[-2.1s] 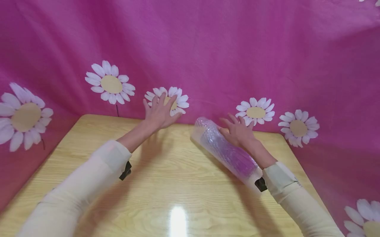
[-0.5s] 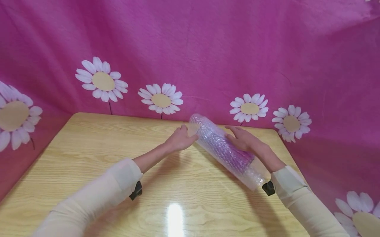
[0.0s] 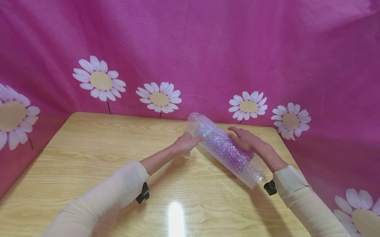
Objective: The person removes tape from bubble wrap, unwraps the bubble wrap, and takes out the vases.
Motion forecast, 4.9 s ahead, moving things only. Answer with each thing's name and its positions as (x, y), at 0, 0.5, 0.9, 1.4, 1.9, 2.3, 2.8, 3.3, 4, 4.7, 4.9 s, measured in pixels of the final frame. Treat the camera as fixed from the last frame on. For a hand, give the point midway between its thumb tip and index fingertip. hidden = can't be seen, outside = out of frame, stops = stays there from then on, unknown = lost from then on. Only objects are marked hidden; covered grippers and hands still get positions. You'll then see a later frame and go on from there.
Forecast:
bubble-wrapped purple vase: (224, 149) (224, 149) (224, 149) (224, 150) (224, 150) (224, 149) (223, 151) (220, 151) (215, 152) (207, 154) (204, 155)
left hand: (201, 138) (207, 140) (214, 144) (218, 144) (215, 142) (214, 141) (216, 141) (214, 140) (207, 139) (202, 139) (200, 139)
right hand: (229, 131) (230, 132) (230, 133) (227, 134) (226, 136) (226, 137) (225, 138) (225, 138) (220, 138) (214, 140) (212, 141)

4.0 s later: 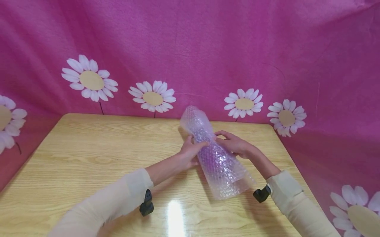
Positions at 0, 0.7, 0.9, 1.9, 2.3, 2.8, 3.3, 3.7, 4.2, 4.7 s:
bubble-wrapped purple vase: (211, 151) (202, 154) (199, 155) (187, 163) (182, 165) (180, 167) stops
left hand: (203, 138) (197, 138) (195, 139) (184, 144) (180, 146) (177, 146) (177, 147) (175, 147) (173, 143) (179, 147)
right hand: (216, 137) (209, 139) (207, 140) (196, 146) (192, 148) stops

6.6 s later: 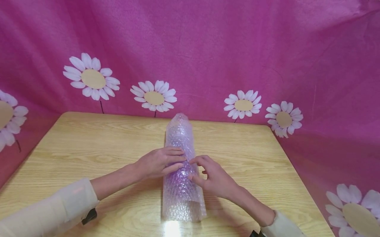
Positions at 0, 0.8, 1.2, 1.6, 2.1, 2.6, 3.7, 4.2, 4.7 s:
right hand: (192, 168) (193, 171) (191, 172) (190, 172) (190, 171) (192, 169) (206, 165) (210, 165) (214, 166)

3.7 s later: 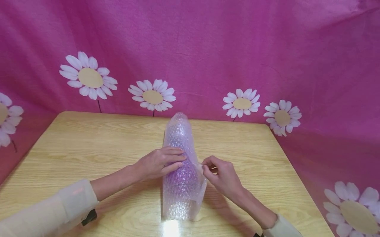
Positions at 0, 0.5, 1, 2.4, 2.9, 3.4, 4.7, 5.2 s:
right hand: (205, 165) (210, 165) (213, 166) (201, 148) (192, 142) (187, 139) (187, 135) (185, 135)

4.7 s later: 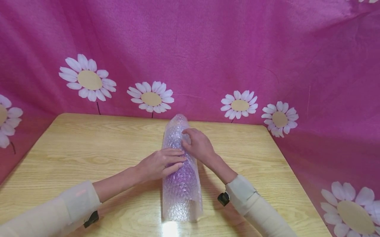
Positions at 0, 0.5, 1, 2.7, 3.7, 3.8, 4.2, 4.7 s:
right hand: (186, 136) (183, 136) (183, 136) (187, 136) (198, 138) (198, 139) (202, 141) (206, 143)

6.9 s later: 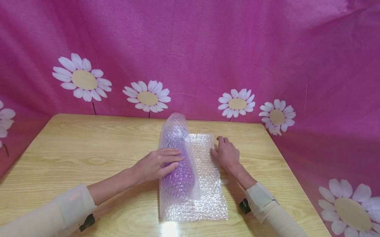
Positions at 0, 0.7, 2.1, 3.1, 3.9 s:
bubble-wrapped purple vase: (180, 168) (180, 168) (178, 168) (174, 168) (171, 168)
left hand: (183, 160) (183, 161) (181, 160) (176, 158) (171, 157)
right hand: (216, 143) (206, 138) (184, 151) (179, 150) (174, 150)

